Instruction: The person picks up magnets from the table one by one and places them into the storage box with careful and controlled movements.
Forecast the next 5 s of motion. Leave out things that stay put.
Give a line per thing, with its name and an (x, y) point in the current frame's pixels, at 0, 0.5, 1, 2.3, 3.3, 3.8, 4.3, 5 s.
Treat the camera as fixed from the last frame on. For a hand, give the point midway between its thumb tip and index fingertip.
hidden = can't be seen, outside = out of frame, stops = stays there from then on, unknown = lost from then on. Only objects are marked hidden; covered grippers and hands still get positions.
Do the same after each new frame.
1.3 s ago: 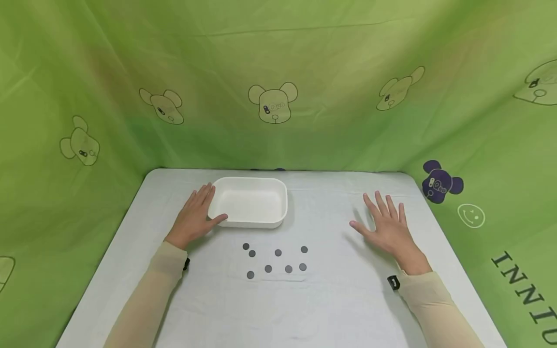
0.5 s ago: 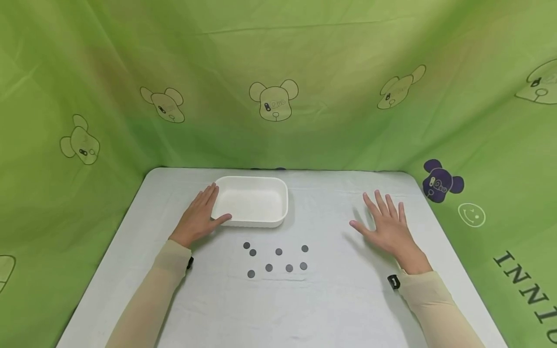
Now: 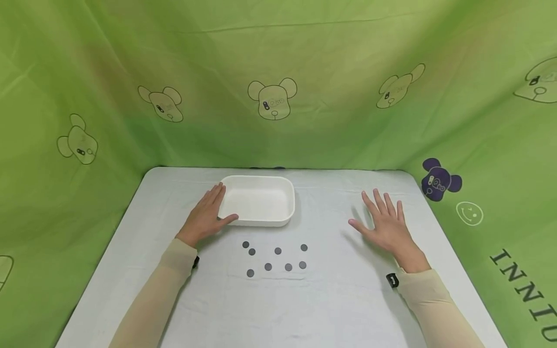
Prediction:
white plastic storage box: (261, 201) (269, 202) (277, 202) (283, 200) stops

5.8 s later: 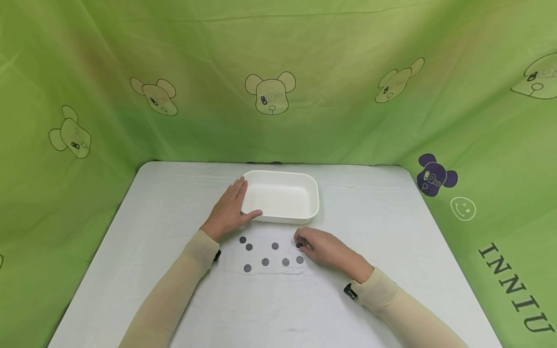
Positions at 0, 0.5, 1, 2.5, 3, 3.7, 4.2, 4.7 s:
small dark round magnet: (298, 245) (294, 236) (293, 222) (283, 195) (282, 195) (283, 198) stops
right hand: (313, 247) (308, 238) (307, 223) (297, 196) (297, 195) (298, 197) stops

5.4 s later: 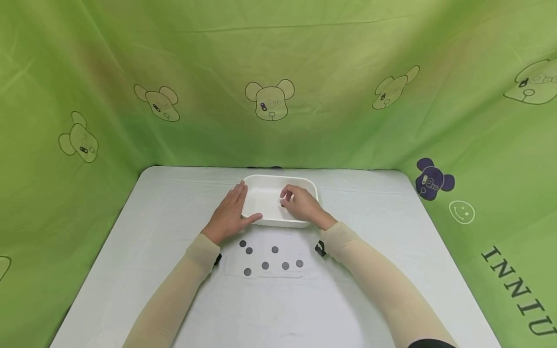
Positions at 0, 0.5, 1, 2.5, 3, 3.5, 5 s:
right hand: (296, 199) (297, 194) (302, 200) (309, 253) (311, 259) (312, 260) (311, 264)

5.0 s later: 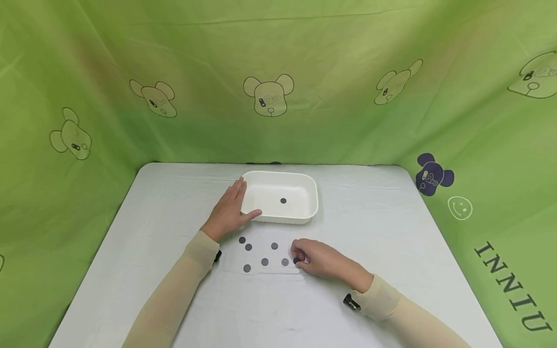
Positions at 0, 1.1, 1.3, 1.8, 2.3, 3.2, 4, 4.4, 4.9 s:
small dark round magnet: (297, 260) (295, 258) (294, 254) (295, 245) (295, 237) (293, 217) (288, 205) (285, 204) (282, 204)
right hand: (311, 262) (309, 260) (309, 256) (309, 248) (309, 239) (307, 218) (303, 206) (300, 206) (297, 205)

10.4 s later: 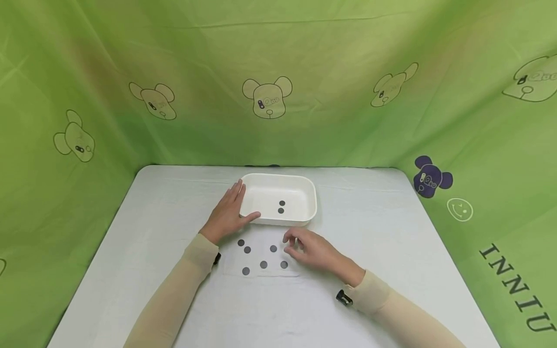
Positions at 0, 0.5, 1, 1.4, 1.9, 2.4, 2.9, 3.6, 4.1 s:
right hand: (300, 246) (297, 258) (297, 261) (298, 262) (298, 265) (299, 265) (299, 266) (298, 268) (296, 270)

